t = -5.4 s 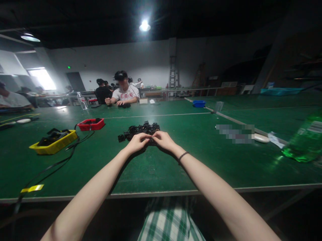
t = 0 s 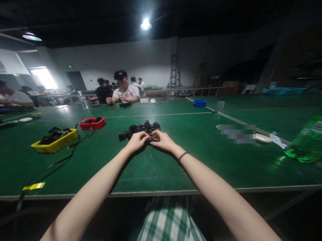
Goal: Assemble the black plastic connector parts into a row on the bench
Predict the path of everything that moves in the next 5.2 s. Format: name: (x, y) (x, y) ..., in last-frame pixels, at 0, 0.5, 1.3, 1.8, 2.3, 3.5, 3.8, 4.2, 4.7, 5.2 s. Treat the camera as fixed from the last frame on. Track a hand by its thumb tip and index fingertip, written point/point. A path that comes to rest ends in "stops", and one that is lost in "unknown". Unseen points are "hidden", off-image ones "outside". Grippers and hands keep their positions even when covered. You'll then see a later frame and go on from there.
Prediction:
black plastic connector: (152, 139) (152, 139) (152, 138) (158, 132) (166, 129) (171, 131) stops
left hand: (149, 137)/(149, 139) (149, 137)/(149, 139) (148, 136)/(150, 137) (145, 134)/(147, 135) (142, 134)/(145, 133) (142, 137)/(146, 131) stops
right hand: (151, 144)/(151, 136) (151, 143)/(151, 139) (152, 143)/(152, 138) (157, 135)/(157, 131) (166, 131)/(167, 128) (169, 134)/(171, 129) (170, 134)/(170, 130) stops

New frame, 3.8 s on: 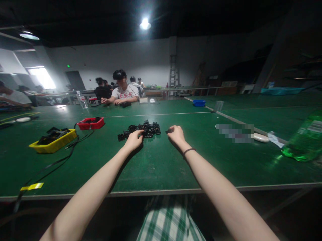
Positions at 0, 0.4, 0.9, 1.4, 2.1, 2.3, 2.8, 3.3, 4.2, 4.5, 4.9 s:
right hand: (170, 134)/(169, 130) (169, 134)/(168, 129) (169, 134)/(167, 130) (169, 134)/(167, 130) (168, 134)/(168, 128) (169, 133)/(168, 127) (169, 131)/(166, 127) (165, 133)/(161, 129) stops

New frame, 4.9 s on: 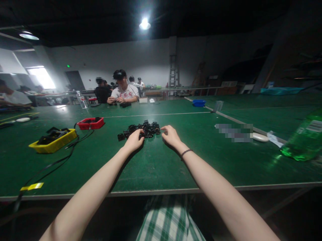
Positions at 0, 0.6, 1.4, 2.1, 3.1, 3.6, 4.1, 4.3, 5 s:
small black plastic part: hidden hidden hidden (158, 132) (160, 133) (155, 139) stops
left hand: (143, 138)/(144, 133) (144, 138)/(145, 130) (149, 141)/(147, 133) (149, 142)/(150, 134) (148, 140)/(149, 134) (148, 140)/(149, 133) (145, 137)/(146, 130) stops
right hand: (164, 134)/(160, 131) (164, 134)/(160, 131) (164, 134)/(160, 131) (164, 134)/(160, 131) (160, 136)/(157, 134) (154, 142)/(151, 141) (153, 143)/(149, 142) (153, 144)/(150, 142) (153, 145)/(154, 144)

